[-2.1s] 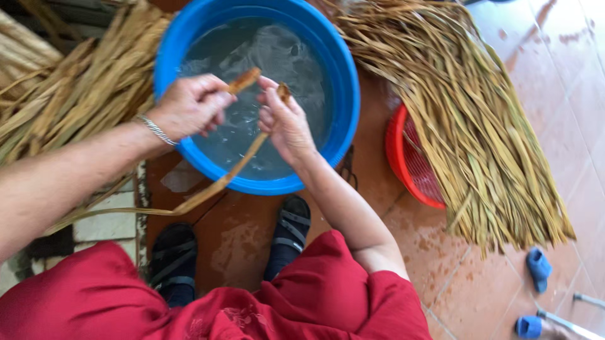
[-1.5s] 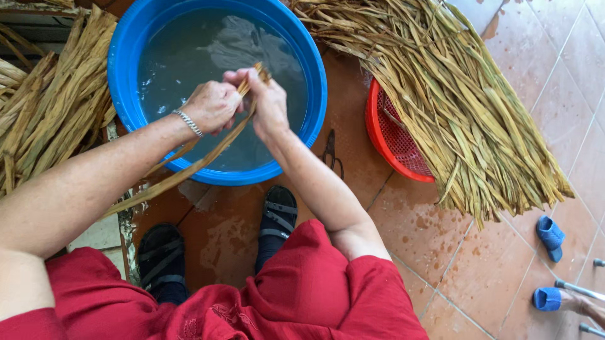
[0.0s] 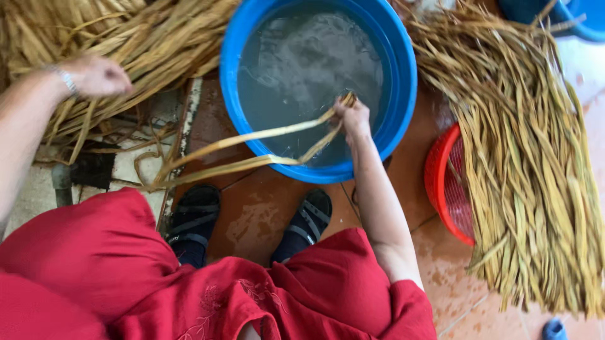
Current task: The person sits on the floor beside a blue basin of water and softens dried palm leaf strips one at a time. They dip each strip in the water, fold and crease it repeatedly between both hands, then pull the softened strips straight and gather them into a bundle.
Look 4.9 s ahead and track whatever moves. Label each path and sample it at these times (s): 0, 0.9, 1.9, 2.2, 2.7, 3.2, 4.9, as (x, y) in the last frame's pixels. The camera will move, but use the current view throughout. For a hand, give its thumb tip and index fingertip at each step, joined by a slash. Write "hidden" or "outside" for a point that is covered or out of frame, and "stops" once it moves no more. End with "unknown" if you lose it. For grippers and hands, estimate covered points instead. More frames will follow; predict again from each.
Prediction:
bundle of dried palm leaf strips: (255, 161) (278, 156) (271, 145) (268, 144) (270, 136) (300, 117) (311, 73)
dried palm leaf strip: hidden (238, 22) (254, 125) (308, 109) (253, 120) hidden hidden
left hand: (141, 92)/(139, 89) (233, 38)/(234, 34) (329, 88)/(325, 89) (337, 98)/(328, 104) (328, 90)/(322, 103) (307, 109)/(299, 120) (230, 79)/(237, 73)
right hand: (335, 98)/(337, 96) (372, 71)/(358, 89) (344, 76)/(345, 68) (360, 66)/(350, 77) (347, 71)/(331, 66) (407, 73)/(399, 68) (422, 103)/(426, 98)

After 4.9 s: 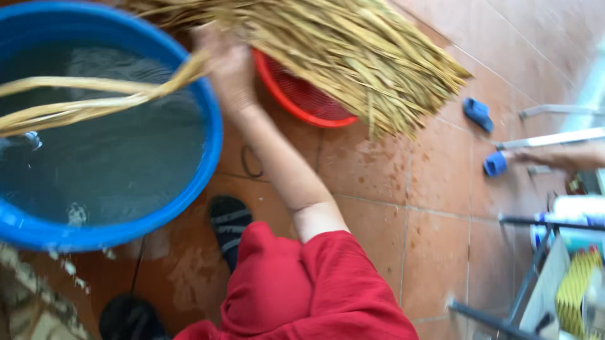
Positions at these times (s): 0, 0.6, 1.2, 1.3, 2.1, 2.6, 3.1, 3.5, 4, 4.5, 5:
bundle of dried palm leaf strips: (95, 106) (111, 191) (110, 146) (107, 146) (106, 147) (108, 152) (109, 148) (109, 151) (109, 147) (93, 143) (77, 150)
left hand: (40, 180)/(43, 168) (65, 204)/(65, 202) (70, 213)/(67, 180) (72, 222)/(69, 192) (63, 208)/(60, 202) (62, 206)/(65, 202) (62, 203)/(61, 200) (67, 197)/(67, 183) (63, 185)/(57, 184) (32, 186)/(32, 190) (34, 208)/(30, 207)
right hand: (202, 42)/(201, 34) (144, 172)/(140, 165) (161, 154)/(155, 140) (161, 155)/(154, 140) (162, 153)/(157, 139) (162, 152)/(157, 140) (165, 152)/(160, 140) (168, 153)/(159, 141) (169, 153)/(162, 142) (171, 150)/(163, 140) (166, 146)/(165, 133)

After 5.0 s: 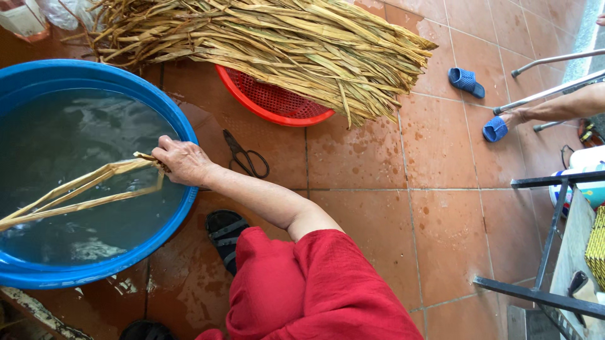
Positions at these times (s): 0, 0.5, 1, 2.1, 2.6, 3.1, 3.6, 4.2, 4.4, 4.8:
bundle of dried palm leaf strips: (76, 187) (72, 202) (75, 209) (117, 229) (127, 229) (138, 248) (151, 245) (142, 254) stops
dried palm leaf strip: hidden hidden hidden hidden outside outside (100, 181) (90, 184) (102, 182) (106, 186)
left hand: (48, 248)/(44, 248) (50, 253)/(43, 249) (61, 286)/(59, 284) outside outside (58, 190)/(49, 157) (80, 196)/(83, 199) (72, 196)/(76, 195) (86, 192)/(93, 192) (107, 192)/(95, 171)
right hand: (158, 168)/(153, 156) (163, 163)/(156, 152) (153, 147)/(154, 141) (149, 101)/(140, 110) (115, 118)/(104, 127) (113, 161)/(101, 158) (121, 159)/(118, 158) (112, 174)/(110, 172) stops

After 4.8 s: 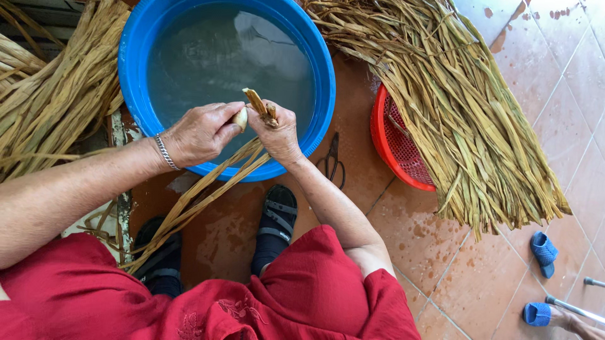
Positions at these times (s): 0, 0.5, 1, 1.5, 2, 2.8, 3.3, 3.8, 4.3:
bundle of dried palm leaf strips: (213, 184) (213, 185) (213, 175) (220, 168) (218, 174) (240, 149) (272, 121) (259, 133) (280, 125)
dried palm leaf strip: (239, 118) (236, 115) (238, 100) (225, 109) (126, 141) (156, 149) hidden hidden hidden
left hand: (240, 125)/(246, 104) (235, 112)/(234, 108) (233, 106)/(238, 88) (217, 129)/(212, 118) (247, 119)/(251, 115) (279, 93)/(275, 103) (250, 137)/(244, 138) (133, 179)/(130, 175) (222, 174)/(207, 115)
right hand: (248, 111)/(248, 109) (244, 114)/(243, 110) (260, 90)/(260, 85) (273, 86)/(276, 85) (253, 97)/(257, 99) (295, 64)/(282, 68) (374, 63)/(373, 62) (411, 79)/(400, 75) (457, 61)/(443, 65)

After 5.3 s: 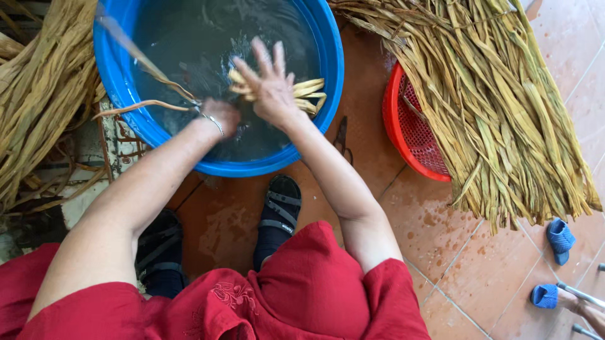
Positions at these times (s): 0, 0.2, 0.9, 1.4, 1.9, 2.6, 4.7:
bundle of dried palm leaf strips: (274, 93) (258, 102) (255, 68) (256, 81) (284, 84) (292, 64) hidden
left hand: (232, 123)/(233, 119) (223, 112)/(224, 107) (189, 73)/(184, 70) (173, 85)/(172, 76) (311, 99)/(309, 69) (203, 73)/(203, 67) (170, 97)/(174, 81)
right hand: (262, 95)/(238, 64) (258, 113)/(233, 92) (287, 67)/(286, 65) (269, 68)/(260, 58) outside/(337, 5) (489, 30)/(458, 36) unknown

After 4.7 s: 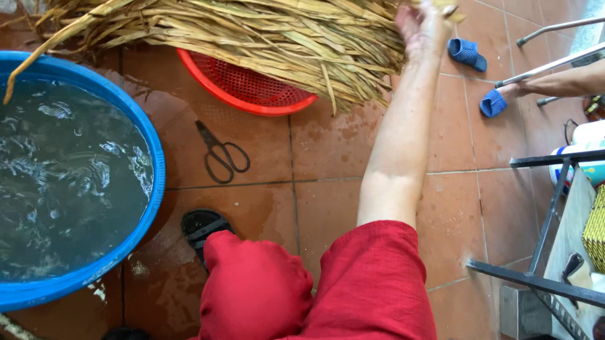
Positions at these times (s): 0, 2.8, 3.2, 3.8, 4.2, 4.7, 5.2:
left hand: (38, 228)/(29, 213) (47, 316)/(48, 308) (51, 299)/(49, 288) outside outside outside outside

